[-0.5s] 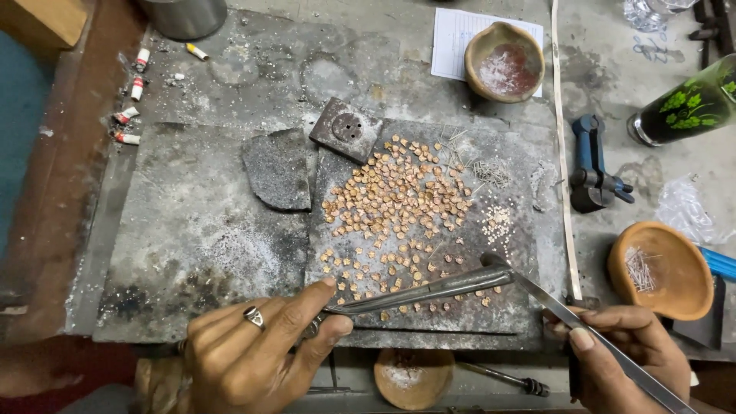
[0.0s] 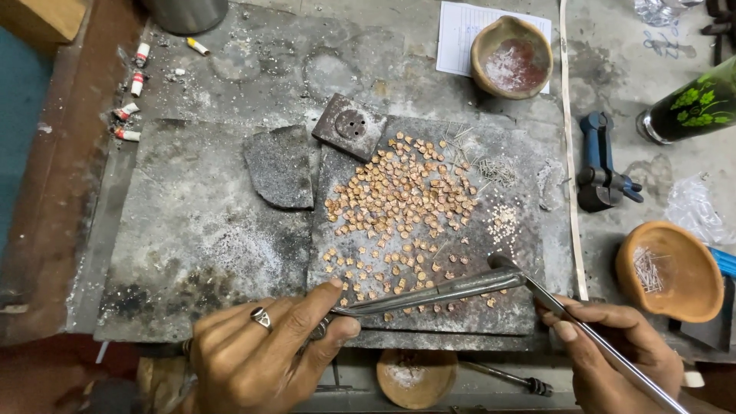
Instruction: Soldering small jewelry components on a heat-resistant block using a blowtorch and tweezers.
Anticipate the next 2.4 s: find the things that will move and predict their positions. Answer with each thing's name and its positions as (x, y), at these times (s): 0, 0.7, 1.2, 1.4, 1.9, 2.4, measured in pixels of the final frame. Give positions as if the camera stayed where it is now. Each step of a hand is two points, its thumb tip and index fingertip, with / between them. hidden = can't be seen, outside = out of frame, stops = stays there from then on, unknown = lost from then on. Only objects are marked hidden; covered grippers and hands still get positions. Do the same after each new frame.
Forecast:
metal blowtorch: (417, 298) (423, 298) (424, 298) (424, 300) (426, 300) (397, 328)
steel tweezers: (598, 342) (595, 338) (595, 338) (593, 338) (593, 337) (578, 357)
left hand: (354, 323)/(338, 289) (358, 322)/(345, 285) (361, 321)/(347, 290) (363, 326)/(346, 288) (365, 326)/(349, 289) (320, 344)/(310, 299)
right hand: (559, 322)/(570, 315) (557, 319)/(567, 311) (557, 322)/(567, 312) (558, 324)/(569, 310) (557, 321)/(566, 309) (569, 362)/(577, 352)

